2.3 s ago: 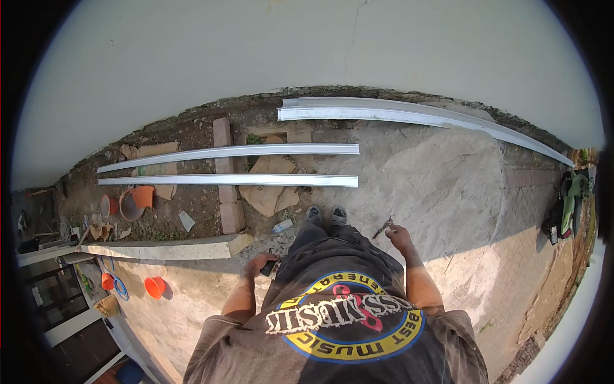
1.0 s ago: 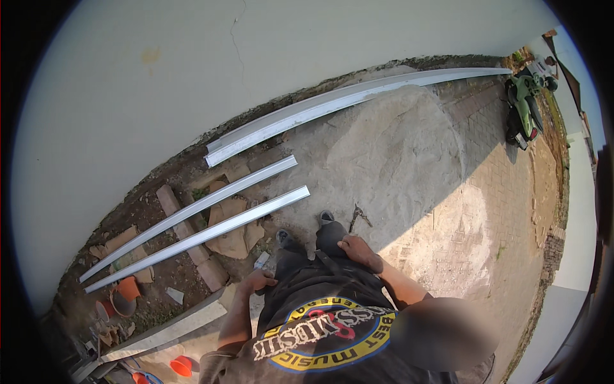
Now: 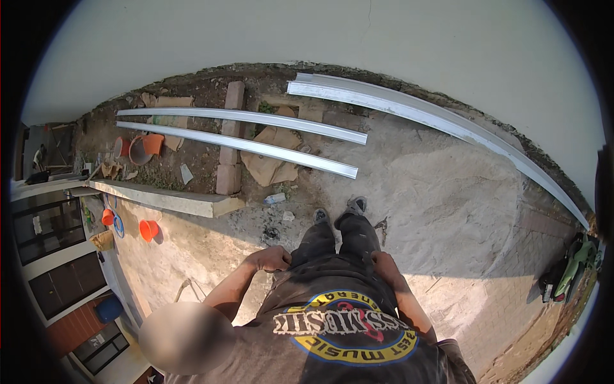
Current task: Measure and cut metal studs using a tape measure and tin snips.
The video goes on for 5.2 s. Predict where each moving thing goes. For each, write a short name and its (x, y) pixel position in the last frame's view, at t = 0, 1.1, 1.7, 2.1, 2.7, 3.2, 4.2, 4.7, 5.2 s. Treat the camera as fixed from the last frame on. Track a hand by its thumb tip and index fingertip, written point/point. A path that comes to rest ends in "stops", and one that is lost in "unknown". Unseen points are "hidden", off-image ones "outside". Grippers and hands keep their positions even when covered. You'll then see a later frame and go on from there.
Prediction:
black and yellow tape measure: hidden (303, 194) (295, 186) (295, 181) (301, 164) (303, 156) (299, 187) stops
short silver metal stud: (228, 141) (246, 143) (235, 131) (238, 135) (251, 139) (264, 131) stops
medium-length silver metal stud: (422, 117) (422, 117) (422, 117) (422, 117) (422, 117) (422, 117) (422, 117) (384, 121) (388, 129)
left hand: (285, 270)/(284, 270) (300, 185)/(297, 179) (292, 174)/(288, 168) (292, 169)/(294, 167) (297, 152)/(300, 152) (300, 144)/(303, 143) (293, 175)/(288, 171) (304, 131)/(302, 127) (309, 98)/(312, 98)
right hand: (368, 260)/(370, 260) (343, 180)/(336, 156) (350, 151)/(346, 132) (346, 161)/(344, 144) (342, 165)/(340, 146) (348, 137)/(353, 122) (383, 103)/(383, 105) (380, 99)/(377, 99) (377, 109)/(372, 110)

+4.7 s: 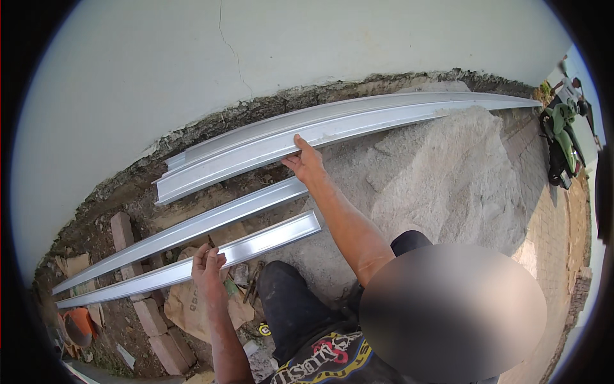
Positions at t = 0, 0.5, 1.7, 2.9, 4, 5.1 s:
medium-length silver metal stud: (336, 130) (360, 136) (385, 149) (418, 177) (345, 167) (128, 290)
long silver metal stud: (413, 112) (432, 112) (464, 130) (308, 207) stops
left hand: (211, 252)/(208, 246) (195, 195)/(204, 194) (179, 220)/(190, 217) (204, 257)/(192, 248) (173, 260)/(166, 229) (141, 272)/(114, 264)
right hand: (297, 135)/(293, 140) (301, 152)/(295, 159) (359, 174)/(377, 143) (374, 214)/(355, 170) (363, 159)/(347, 131) (355, 168)/(325, 134)

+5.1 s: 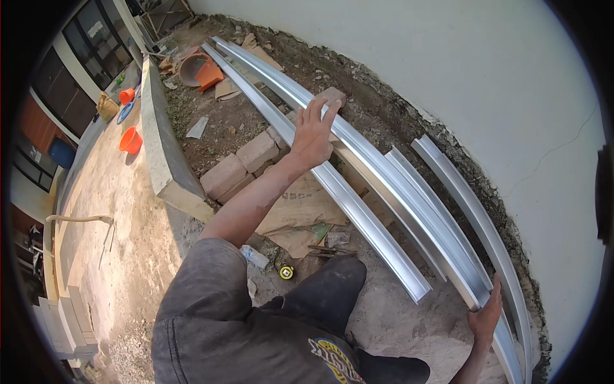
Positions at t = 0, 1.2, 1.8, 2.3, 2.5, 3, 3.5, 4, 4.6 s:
medium-length silver metal stud: (360, 154) (348, 136) (338, 136) (352, 138) (338, 131) (341, 140) (330, 138) (333, 165) (341, 195)
left hand: (331, 144)/(331, 113) (377, 150)/(380, 154) (382, 161)/(382, 167) (401, 166)/(397, 177) (377, 150)/(373, 162) (378, 162)/(374, 171) (335, 137)/(332, 146) (385, 214)/(387, 218) (338, 184)/(341, 183)
right hand: (474, 309)/(497, 275) (461, 291)/(485, 248) (452, 283)/(477, 244) (455, 265)/(477, 229) (466, 292)/(487, 261) (447, 280)/(466, 246) (463, 325)/(483, 299) (413, 281)/(437, 247) (446, 369)/(478, 349)

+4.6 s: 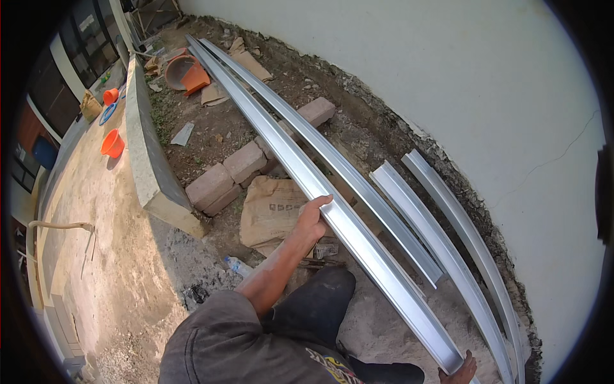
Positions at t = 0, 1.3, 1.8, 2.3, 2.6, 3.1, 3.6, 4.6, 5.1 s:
black and yellow tape measure: (276, 282) (276, 282) (276, 282) (276, 282) (276, 282) (276, 282) (276, 282) (324, 304) (364, 318)
medium-length silver metal stud: (331, 206) (322, 206) (327, 220) (338, 237) (354, 244) (352, 237) (339, 222) (335, 220) (335, 220)
left hand: (329, 196)/(331, 194) (317, 195)/(323, 198) (317, 201)/(318, 197) (326, 210)/(328, 209) (325, 211)/(327, 210) (330, 204)/(331, 208) (326, 223)/(327, 222) (282, 280)/(282, 273) (353, 298)/(359, 295)
right hand: (439, 369)/(469, 349) (420, 355)/(445, 329) (421, 370)/(456, 337) (372, 297)/(400, 267) (413, 350)/(445, 344) outside outside outside (355, 349)/(371, 342)

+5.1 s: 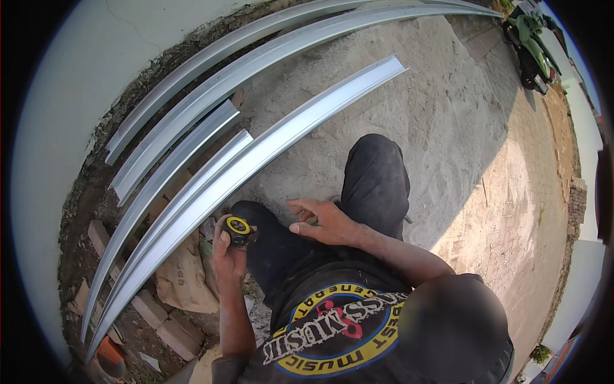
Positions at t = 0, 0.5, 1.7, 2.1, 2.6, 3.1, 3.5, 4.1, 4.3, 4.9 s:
black and yellow tape measure: (238, 229) (282, 193) (295, 184) (290, 196) (252, 228) (254, 193) (265, 168) (265, 160) (267, 160) (271, 153)
tin snips: hidden (398, 201) (398, 201) (398, 201) (398, 201) (398, 201) (398, 201) (396, 198) (398, 203) (426, 149)
medium-length silver metal stud: (198, 207) (198, 207) (198, 207) (198, 207) (198, 207) (197, 198) (200, 192) (211, 191) (213, 194) (212, 186)
left hand: (225, 233)/(233, 216) (263, 194)/(271, 185) (289, 198)/(286, 184) (286, 213)/(281, 205) (246, 230)/(251, 228) (243, 185)/(245, 196) (252, 158)/(254, 172) (260, 155)/(259, 168) (263, 154)/(263, 166) (262, 147)/(262, 160)
right hand: (297, 224)/(293, 199) (302, 193)/(299, 183) (288, 194)/(286, 187) (324, 185)/(327, 179) (403, 88)/(404, 81) (384, 198)/(403, 188) (374, 237)/(395, 209) (384, 229)/(396, 211) (384, 234)/(393, 221) (402, 210)/(389, 189)

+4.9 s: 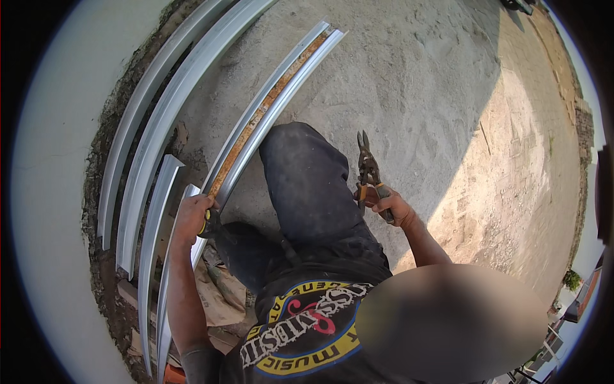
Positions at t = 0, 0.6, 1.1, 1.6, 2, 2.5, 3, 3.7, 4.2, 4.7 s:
black and yellow tape measure: (209, 222) (217, 220) (219, 221) (221, 220) (225, 218) (224, 219) stops
tin snips: (369, 176) (238, 201) (233, 200) (217, 223) (206, 236) (197, 232) (196, 229) (207, 216) (202, 223) (199, 221)
medium-length silver metal stud: (203, 209) (200, 234) (201, 229) (199, 235) (195, 239) (194, 245) stops
right hand: (378, 208)/(362, 182) (342, 183)/(338, 162) (329, 190)/(326, 162) (325, 194)/(321, 166) (309, 194)/(307, 167) (291, 190)/(293, 166) (287, 188)/(292, 167) (282, 189)/(291, 167) (282, 188)/(293, 170) (287, 189)/(296, 168)

